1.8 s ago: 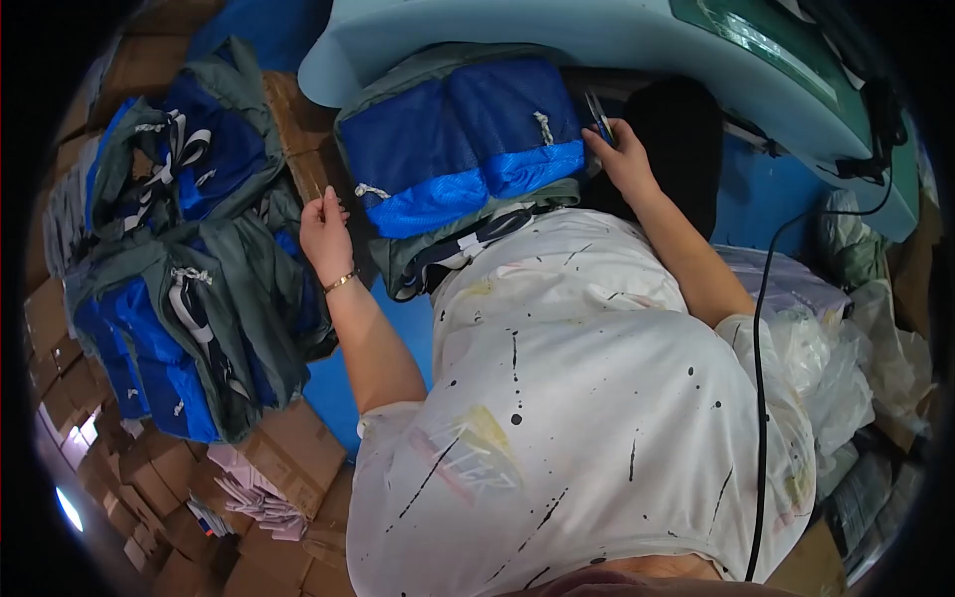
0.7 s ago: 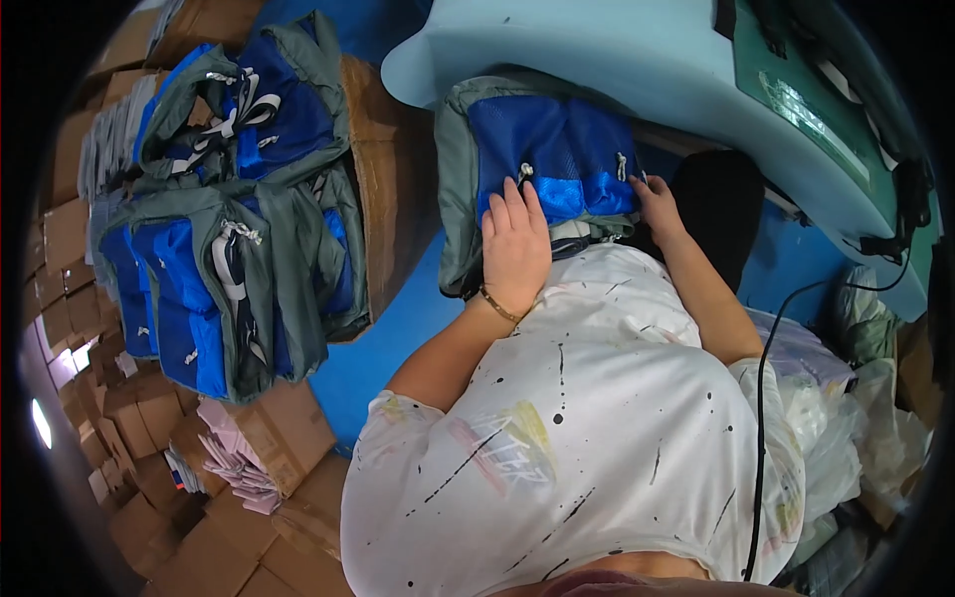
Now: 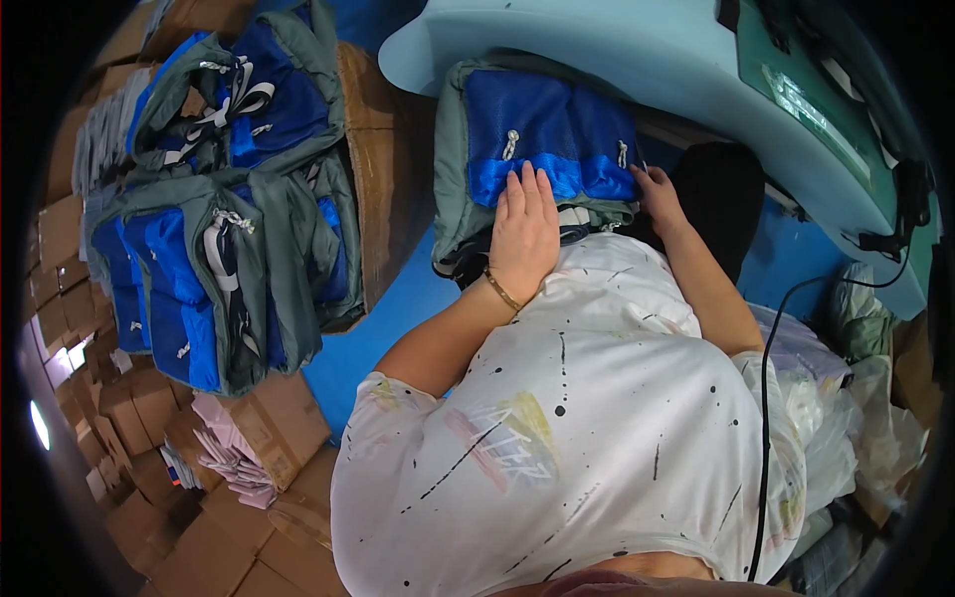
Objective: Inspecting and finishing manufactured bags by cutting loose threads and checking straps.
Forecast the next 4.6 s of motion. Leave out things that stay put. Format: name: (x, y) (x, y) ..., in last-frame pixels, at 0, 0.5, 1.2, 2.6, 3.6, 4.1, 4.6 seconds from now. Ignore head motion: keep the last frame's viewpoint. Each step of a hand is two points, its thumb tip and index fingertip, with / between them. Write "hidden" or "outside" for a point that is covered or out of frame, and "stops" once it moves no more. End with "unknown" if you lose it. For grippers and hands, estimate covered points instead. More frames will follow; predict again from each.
blue and grey-green bag: (537, 149) (546, 145) (547, 131) (524, 136) stops
thread snips: (643, 164) (653, 170) (626, 181) (588, 198) (583, 200) (585, 202) (594, 201)
left hand: (545, 213)/(537, 173) (551, 184)/(543, 152) (570, 185)/(551, 146) (529, 169)/(534, 158) unknown
right hand: (632, 166)/(634, 171) (633, 166)/(635, 174) (617, 197)/(613, 197) (592, 216)/(594, 176) (588, 218)/(588, 189) (593, 220)/(591, 187) (600, 219)/(599, 190)

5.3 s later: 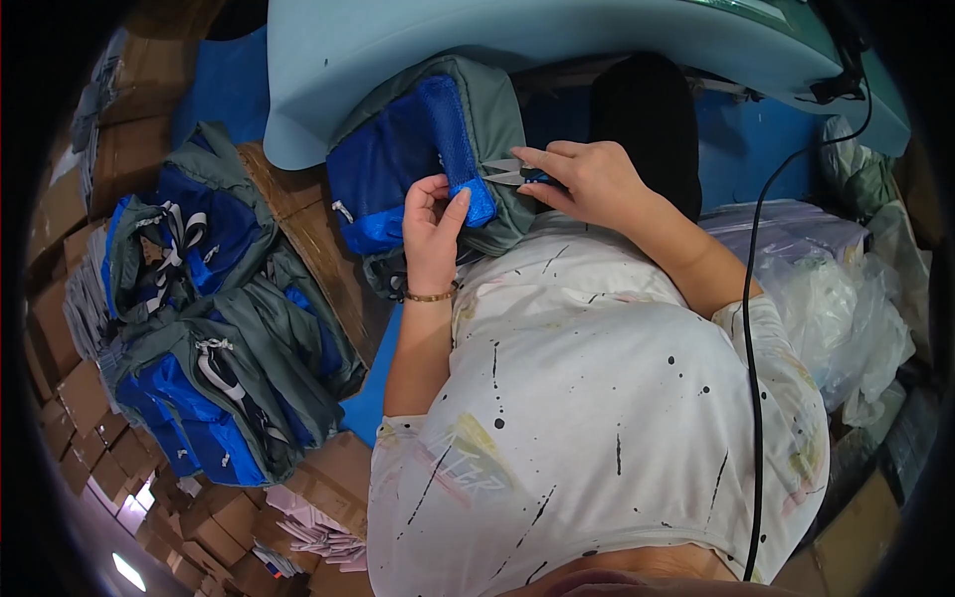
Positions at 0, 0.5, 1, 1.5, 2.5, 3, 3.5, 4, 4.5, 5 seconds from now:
thread snips: (515, 173) (522, 185) (522, 176) (526, 176) (524, 168) (519, 162) (519, 163) (503, 173) (494, 177) (502, 162)
right hand: (528, 188)/(519, 151) (535, 199)/(525, 164) (536, 193)/(525, 155) (540, 192)/(531, 154) (535, 189)/(523, 154) (525, 188)/(516, 153) (510, 174)/(502, 164) (507, 188)/(500, 159) stops

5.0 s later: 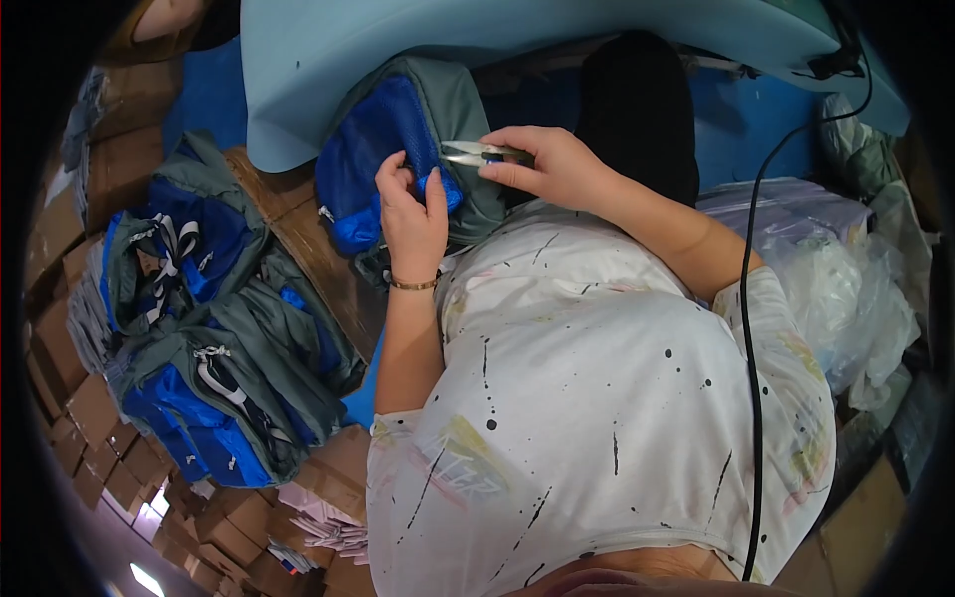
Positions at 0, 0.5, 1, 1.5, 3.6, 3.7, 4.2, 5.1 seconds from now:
blue and grey-green bag: (401, 158) (404, 158) (404, 159) (406, 157) (425, 169) (428, 168) (416, 169) (448, 149)
thread snips: (479, 154) (470, 185) (465, 194) (471, 195) outside stops
left hand: (434, 174)/(406, 157) (411, 183)/(382, 149) (413, 186)/(390, 149) (418, 187)/(392, 149) (534, 251)/(548, 230) (543, 249)/(558, 226) (288, 196)/(298, 172) (354, 222)/(354, 218)
right hand: (487, 173)/(481, 151) (495, 192)/(469, 162) (492, 203)/(466, 173) (493, 209)/(479, 178) outside (497, 120)/(481, 67) (557, 104)/(554, 86) (566, 83)/(563, 57)

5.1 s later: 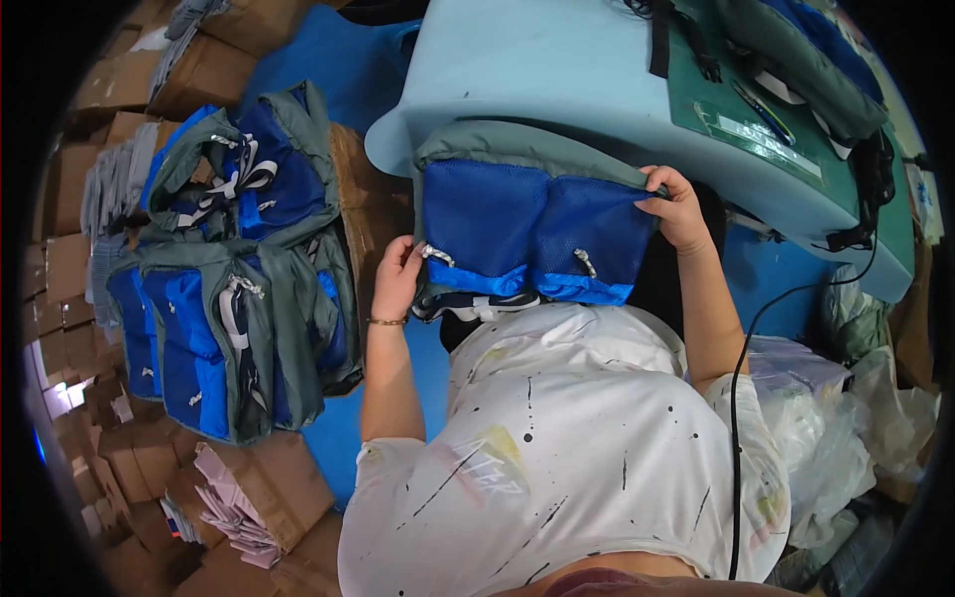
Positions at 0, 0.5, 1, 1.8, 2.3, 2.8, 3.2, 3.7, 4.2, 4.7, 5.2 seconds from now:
blue and grey-green bag: (531, 224) (516, 222) (495, 225) (498, 210) (498, 214) (478, 221) (440, 219) (112, 287) (122, 306) (116, 312) (116, 312)
blue and grey-green bag: (809, 63) (809, 63) (809, 63) (809, 63) (809, 63) (809, 63) (809, 63) (809, 63) (809, 63) (809, 63) (786, 31)
left hand: (421, 246)/(420, 242) (415, 269)/(433, 252) (390, 236)/(402, 228) (440, 294)/(431, 283) (483, 275)/(453, 244) (500, 241)/(497, 224) (457, 251)/(447, 229) (97, 314)/(97, 303) (142, 311)/(148, 310) (225, 191)/(198, 188) (517, 276)/(521, 245)
right hand: (640, 210)/(648, 190) (601, 195)/(605, 176) (582, 213)/(563, 227) (584, 197)/(566, 211) (585, 212)/(565, 224) (576, 217)/(558, 229) (587, 221)/(564, 221) (591, 239)/(583, 233) (596, 239)/(592, 232) (777, 108)/(776, 85) (827, 78)/(834, 96)

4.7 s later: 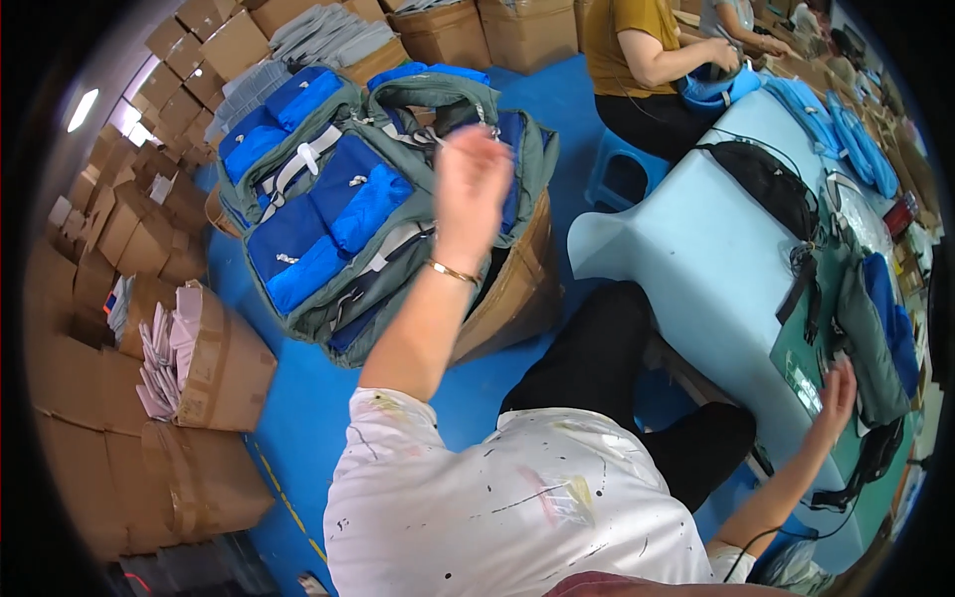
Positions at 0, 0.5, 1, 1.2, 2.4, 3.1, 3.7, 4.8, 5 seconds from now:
blue and grey-green bag: (879, 334) (877, 323) (881, 332) (891, 358) hidden (893, 414) (821, 363) (768, 329) (763, 303)
left hand: (510, 162)/(491, 136) (608, 392)/(622, 373) (584, 359)/(595, 343) (583, 356)/(594, 342) (588, 352)/(600, 339) (721, 253)/(757, 277) (551, 314)/(549, 310) (586, 258)/(577, 249) (566, 269)/(563, 259)
right hand: (837, 379)/(845, 363) (886, 372)/(884, 390) (876, 363)/(873, 366) (885, 372)/(873, 382) unknown

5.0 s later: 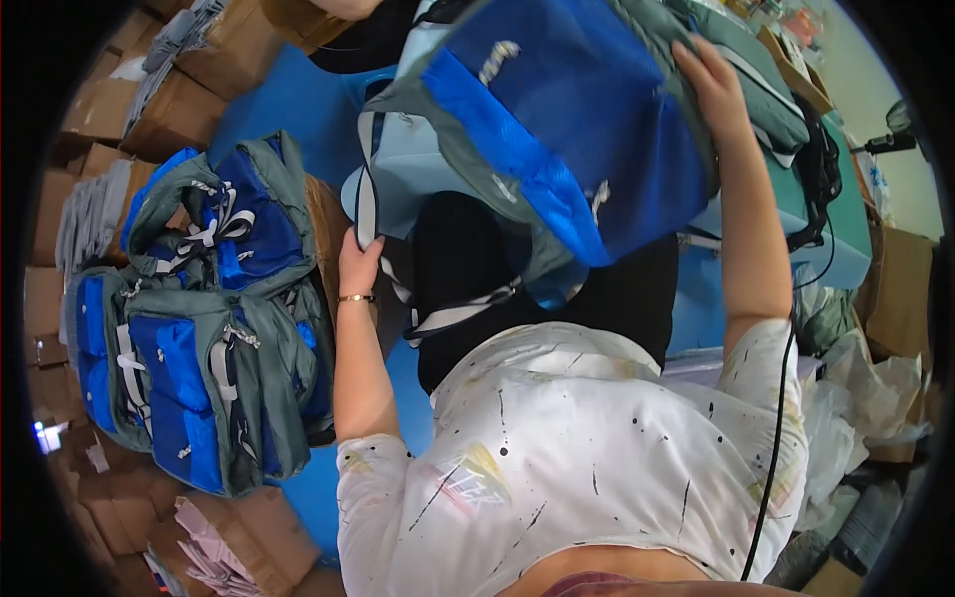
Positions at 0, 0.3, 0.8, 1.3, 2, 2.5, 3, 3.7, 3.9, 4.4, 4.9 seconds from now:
thread snips: (710, 142) (710, 142) (710, 142) (710, 142) (710, 142) (710, 148) (706, 159) (500, 137) (476, 137) (510, 178) (490, 189)
blue and grey-green bag: (567, 127) (543, 87) (543, 117) (539, 112) (550, 82) (554, 86) (557, 89) (565, 76) (564, 77) (558, 82) (556, 86)
left hand: (378, 237)/(370, 230) (425, 275)/(432, 264) (440, 280)/(444, 266) (536, 304)/(544, 277) (449, 202)/(419, 171) (434, 195)/(426, 174) (435, 176)/(428, 163) (453, 179)/(448, 167) (451, 180)/(445, 168) stops
right hand: (671, 51)/(660, 41) (612, 3)/(615, 1) (705, 93)/(703, 77) (615, 212)/(618, 195) (659, 148)/(679, 147) (707, 152)/(709, 142) (711, 161)/(712, 148) (488, 169)/(505, 149) (460, 165)/(479, 145) (497, 201)/(506, 186) (492, 210)/(492, 176)

